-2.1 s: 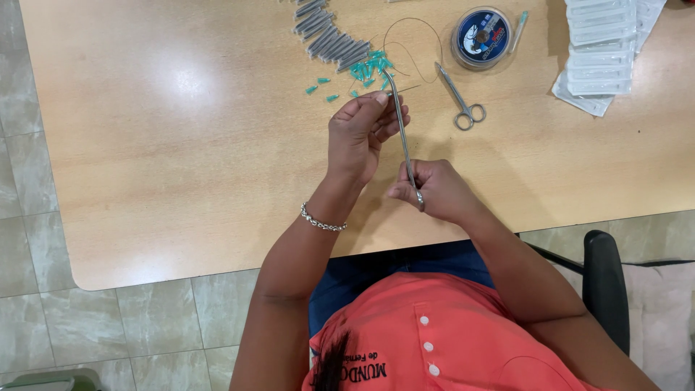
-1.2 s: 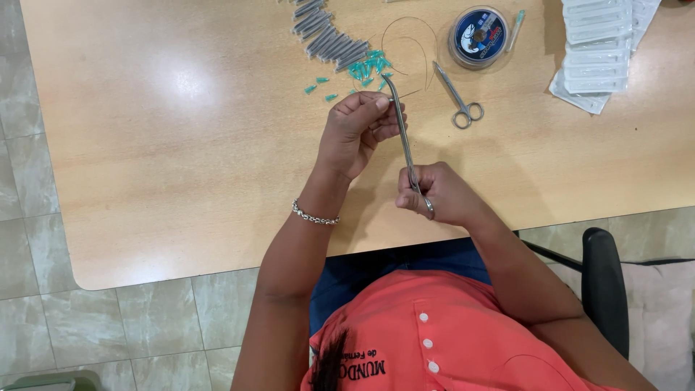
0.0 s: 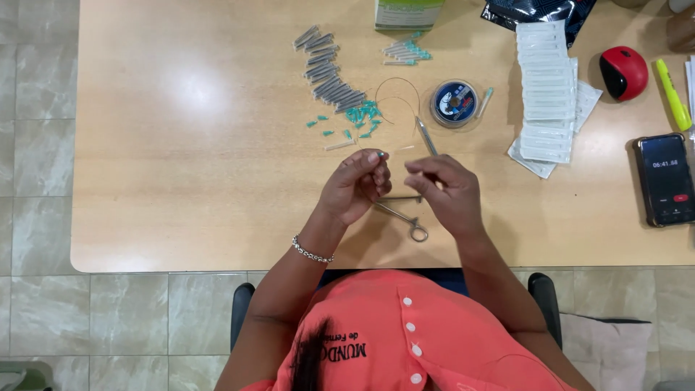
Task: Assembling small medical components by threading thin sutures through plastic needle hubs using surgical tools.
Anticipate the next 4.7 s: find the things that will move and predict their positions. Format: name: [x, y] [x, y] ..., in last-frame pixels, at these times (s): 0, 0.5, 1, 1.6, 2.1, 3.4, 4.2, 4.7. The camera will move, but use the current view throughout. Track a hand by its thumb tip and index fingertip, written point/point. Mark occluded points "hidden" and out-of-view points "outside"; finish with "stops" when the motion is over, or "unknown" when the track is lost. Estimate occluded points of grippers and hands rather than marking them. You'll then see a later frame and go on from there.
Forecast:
thin suture thread with needle: [397, 109] [398, 107] [612, 111] [400, 116] [394, 128] [385, 140] stops
green plastic needle hub: [382, 155] [392, 159] [137, 131] hidden hidden hidden hidden hidden
left hand: [375, 155]/[386, 153] [383, 160]/[388, 160] [140, 138]/[148, 134] [340, 122]/[339, 107] [393, 170]/[392, 173] [392, 178]/[394, 171] stops
right hand: [404, 183]/[407, 167] [465, 144]/[468, 149] [639, 121]/[649, 120] [416, 136]/[424, 138] [401, 173]/[405, 170] [396, 155]/[395, 156] stops

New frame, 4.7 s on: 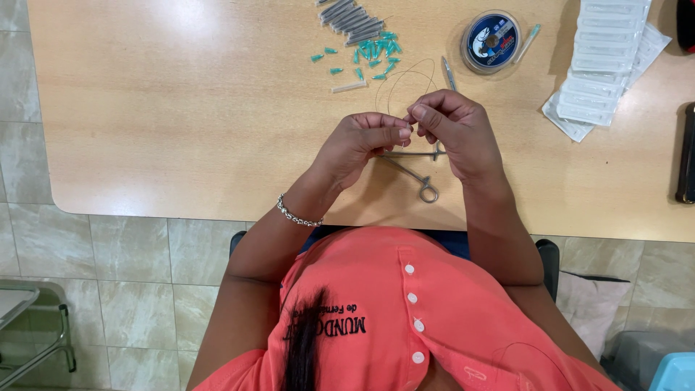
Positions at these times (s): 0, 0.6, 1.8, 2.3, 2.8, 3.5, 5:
steel hemostat forceps: [406, 164] [406, 164] [426, 173] [416, 146] [414, 149] [416, 151] [419, 153]
thin suture thread with needle: [406, 88] [399, 95] [401, 104] [398, 101] [403, 97] [407, 97] [430, 99]
left hand: [408, 134]/[409, 128] [410, 136]/[409, 129] [375, 105]/[373, 97] [405, 117]/[401, 109] [410, 121]/[407, 116] [407, 124]/[407, 120] [401, 112]/[404, 109]
right hand: [416, 109]/[416, 111] [420, 113]/[413, 114] [456, 193]/[464, 170] [478, 206]/[396, 197] [476, 213]/[401, 204] [462, 211]/[405, 206] [462, 213]/[397, 209]

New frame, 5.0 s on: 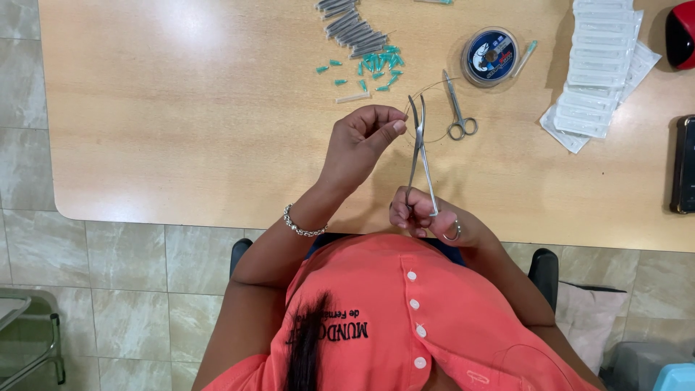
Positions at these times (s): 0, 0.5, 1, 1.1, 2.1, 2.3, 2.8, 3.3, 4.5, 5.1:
steel hemostat forceps: [420, 161] [423, 155] [422, 153] [422, 152] [399, 173] [400, 173] [410, 182] stops
thin suture thread with needle: [430, 109] [426, 111] [426, 110] [426, 110] [419, 111] [424, 116] [441, 122] [449, 122] hidden [447, 99]
left hand: [402, 121]/[404, 118] [409, 133]/[411, 128] [407, 132]/[408, 125] [406, 131]/[408, 124] [375, 123]/[381, 107] [375, 133]/[380, 117] [401, 175]/[406, 167] [409, 178]/[409, 180] [388, 145]/[389, 148] [437, 99]/[444, 86]
right hand: [461, 220]/[397, 216] [477, 206]/[407, 218] [461, 207]/[419, 217] [452, 204]/[421, 215] [413, 209]/[433, 167] [418, 209]/[430, 165] [412, 192]/[416, 165] [420, 159]/[420, 161] [406, 138]/[386, 136] [445, 89]/[448, 85]

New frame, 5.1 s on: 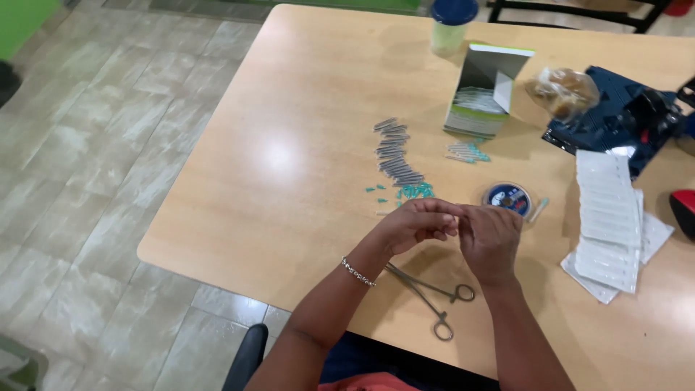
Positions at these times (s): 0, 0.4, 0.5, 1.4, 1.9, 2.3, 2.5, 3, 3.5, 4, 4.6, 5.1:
thin suture thread with needle: [459, 220] [423, 226] [430, 242] [454, 230] [435, 212] [453, 231] [435, 209] [447, 217] [456, 232] [435, 208] [445, 232] [444, 213]
left hand: [450, 218]/[457, 211] [422, 197]/[426, 193] [429, 206]/[433, 203] [444, 236]/[452, 226] [431, 211]/[436, 196] [443, 241]/[455, 228] [433, 214]/[439, 197] [437, 225]/[445, 210] [444, 241]/[454, 230] [433, 212]/[435, 197] [439, 243]/[451, 232] [438, 220]/[443, 207]
right hand: [458, 213]/[460, 210] [429, 222]/[431, 221] [436, 222]/[437, 222] [458, 216]/[456, 221] [443, 219]/[444, 225] [462, 212]/[462, 214] [442, 220]/[444, 224] [453, 217]/[456, 220] [464, 213]/[464, 215] [446, 219]/[446, 224] [454, 218]/[450, 219] [451, 218]/[451, 220]

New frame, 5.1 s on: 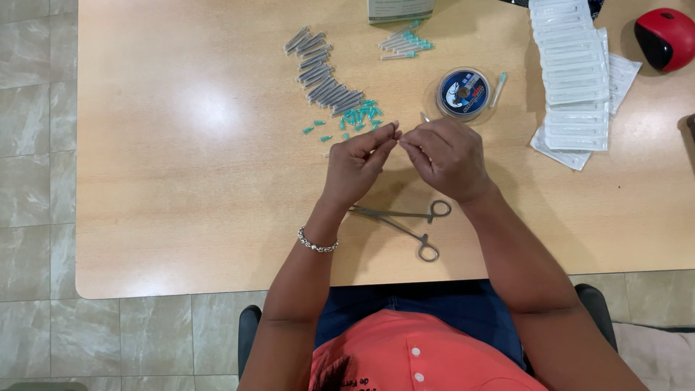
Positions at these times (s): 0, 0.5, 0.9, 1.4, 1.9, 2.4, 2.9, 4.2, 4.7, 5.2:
thin suture thread with needle: [395, 134] [405, 147] [398, 136] [391, 134] [403, 148] [397, 164] [401, 150] [395, 149] [388, 153] [387, 152]
left hand: [391, 143]/[392, 126] [403, 156]/[406, 145] [397, 144]/[398, 133] [391, 139]/[391, 123] [407, 160]/[402, 145] [398, 168]/[392, 141] [395, 155]/[387, 128] [384, 152]/[373, 128] [382, 155]/[377, 130] [386, 155]/[376, 134]
right hand: [404, 138]/[405, 139] [412, 130]/[414, 132] [410, 134]/[409, 140] [405, 146]/[402, 153] [425, 136]/[424, 99] [400, 164]/[399, 160] [409, 140]/[410, 142] [385, 176]/[387, 127] [391, 158]/[382, 146] [389, 152]/[387, 148]

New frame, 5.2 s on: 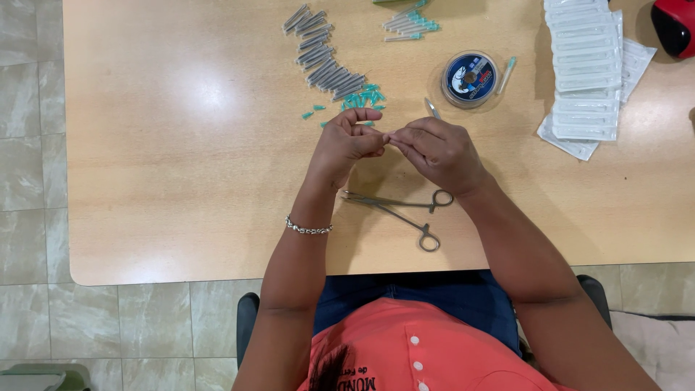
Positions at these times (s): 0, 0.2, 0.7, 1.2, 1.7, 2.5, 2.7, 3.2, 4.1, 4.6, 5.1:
thin suture thread with needle: [389, 138] [394, 134] [410, 119] [405, 123] [397, 131] [393, 134] [394, 135] [394, 138] [395, 129] [396, 142] [398, 146]
clear plastic needle cap: [335, 137] [338, 136] [344, 134] [367, 131] [386, 134] [387, 135] [388, 135] [390, 139] [386, 130] [387, 141] [387, 145]
left hand: [387, 141]/[378, 118] [385, 135]/[374, 114] [342, 138]/[337, 128] [369, 139]/[367, 124] [385, 140]/[386, 133] [386, 137]/[389, 134] [386, 137]/[389, 134] [391, 140]/[389, 142] [388, 135]/[395, 122] [389, 145]/[391, 149] [391, 151]/[391, 154]
right hand: [391, 138]/[390, 134] [399, 129]/[399, 129] [417, 115]/[417, 117] [413, 118]/[413, 122] [405, 126]/[406, 130] [400, 129]/[403, 132] [398, 130]/[401, 133] [394, 137]/[393, 132] [408, 128]/[405, 121] [393, 153]/[393, 128] [394, 157]/[395, 126]

